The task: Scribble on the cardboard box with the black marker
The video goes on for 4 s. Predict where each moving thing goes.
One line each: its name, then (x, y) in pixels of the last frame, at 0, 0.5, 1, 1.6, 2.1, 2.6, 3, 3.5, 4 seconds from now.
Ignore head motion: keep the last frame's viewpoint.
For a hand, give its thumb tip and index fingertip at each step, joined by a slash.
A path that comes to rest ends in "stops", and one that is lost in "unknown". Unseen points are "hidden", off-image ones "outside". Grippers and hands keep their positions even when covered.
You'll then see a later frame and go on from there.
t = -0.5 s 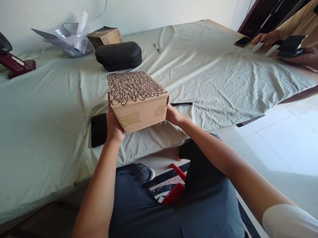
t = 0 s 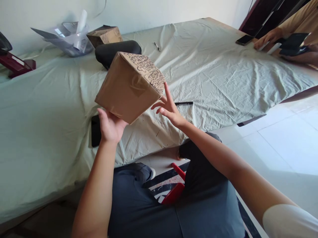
scribbled cardboard box: (131, 87) (142, 90) (144, 87) (144, 84) (143, 84) (135, 93) (135, 85) (148, 94) (132, 96)
left hand: (94, 106)/(116, 96) (114, 105)/(125, 107) (120, 106)/(130, 109) (124, 109)/(126, 114) (127, 111)/(131, 111) (119, 108)/(129, 100) (111, 110)/(128, 100) (121, 108)/(124, 100) (106, 110)/(121, 105)
right hand: (160, 109)/(161, 82) (160, 112)/(161, 82) (158, 116)/(157, 85) (161, 114)/(153, 90) (164, 111)/(151, 92) (157, 118)/(150, 92) (167, 109)/(152, 94) (174, 93)/(153, 95) (165, 102)/(156, 88)

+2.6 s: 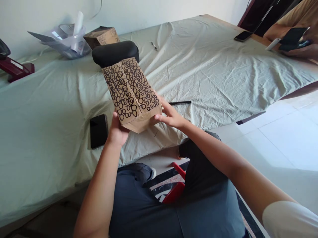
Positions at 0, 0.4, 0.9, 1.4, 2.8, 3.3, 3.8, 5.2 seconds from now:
scribbled cardboard box: (132, 94) (131, 86) (146, 94) (129, 97) (139, 95) (137, 95) (133, 101) (132, 98)
left hand: (115, 110)/(127, 101) (108, 112)/(125, 101) (119, 109)/(122, 101) (104, 111)/(119, 106) (153, 125)/(124, 105) (149, 122)/(131, 104) (108, 121)/(99, 99) (112, 116)/(103, 100)
right hand: (155, 118)/(147, 93) (164, 109)/(150, 94) (172, 93)/(151, 95) (162, 102)/(154, 88) (160, 123)/(152, 87) (152, 123)/(164, 82) (160, 131)/(156, 86) (161, 129)/(157, 86)

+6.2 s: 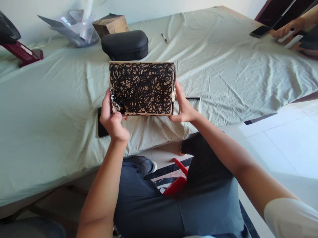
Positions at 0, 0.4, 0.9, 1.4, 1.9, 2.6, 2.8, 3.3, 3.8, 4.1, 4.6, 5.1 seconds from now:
scribbled cardboard box: (142, 89) (146, 93) (136, 90) (138, 90) (140, 90) (140, 89) (139, 89) (139, 88) (134, 86) (135, 82) (139, 94) (138, 98)
black marker: (192, 99) (192, 99) (186, 99) (177, 96) (185, 93) (178, 104) (178, 110) (181, 112) (188, 101) (179, 88) (168, 91) (164, 90)
black marker cap: hidden hidden (174, 98) (172, 94) (179, 91) (171, 104) (170, 109) stops
left hand: (120, 112)/(111, 87) (138, 126)/(122, 91) (140, 118)/(110, 87) (143, 119)/(111, 86) (145, 118)/(113, 86) (145, 117)/(112, 85) (144, 118)/(113, 85) (145, 117)/(112, 85) (148, 111)/(106, 84) (163, 117)/(114, 82) (157, 115)/(111, 82) (152, 118)/(110, 90)
right hand: (168, 122)/(167, 78) (170, 113)/(163, 81) (177, 99)/(175, 98) (172, 98)/(171, 91) (185, 99)/(185, 81) (178, 100)/(176, 86) (173, 108)/(175, 100) (181, 115)/(182, 113) (180, 98)/(183, 92) (181, 84)/(178, 80) (163, 93)/(166, 79) (156, 95)/(163, 75)

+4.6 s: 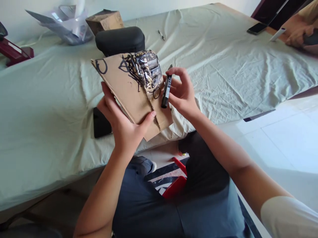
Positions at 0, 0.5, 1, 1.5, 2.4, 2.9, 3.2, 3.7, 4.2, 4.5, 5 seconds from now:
scribbled cardboard box: (136, 91) (135, 96) (143, 97) (143, 97) (142, 98) (142, 97) (142, 96) (143, 92) stops
black marker: (167, 88) (163, 85) (186, 65) (189, 76) (169, 92) (191, 74) (183, 81) (181, 81) (178, 83) (177, 85) (178, 86)
left hand: (156, 114)/(105, 79) (150, 117)/(106, 88) (154, 116)/(117, 89) (148, 112)/(137, 99) (149, 110)/(144, 110) (148, 111)/(143, 109) (148, 110)/(143, 109) (149, 106)/(144, 106) stops
right hand: (161, 91)/(164, 76) (154, 92)/(162, 72) (168, 58)/(172, 45) (174, 71)/(161, 67) (153, 85)/(155, 82) (181, 61)/(184, 54) (169, 69)/(167, 61) (166, 68)/(158, 61) (164, 69)/(155, 65) (152, 73)/(152, 67) (158, 70)/(153, 65)

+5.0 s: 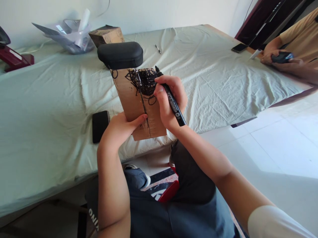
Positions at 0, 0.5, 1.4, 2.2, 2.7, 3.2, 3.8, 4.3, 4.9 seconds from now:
black marker: (171, 98) (171, 97) (171, 96) (171, 97) (171, 97) (168, 108) (166, 104) (154, 101) (156, 102)
left hand: (147, 115)/(142, 114) (147, 114)/(141, 114) (146, 115)/(140, 118) (148, 115)/(141, 117) (149, 115)/(143, 116) (149, 116)/(143, 120) stops
right hand: (154, 86)/(150, 81) (147, 87)/(148, 82) (148, 88)/(147, 79) (149, 87)/(145, 81) (151, 87)/(147, 80) (150, 102)/(155, 97) (147, 96)/(151, 101) (139, 94)/(141, 94) (145, 95)/(141, 91)

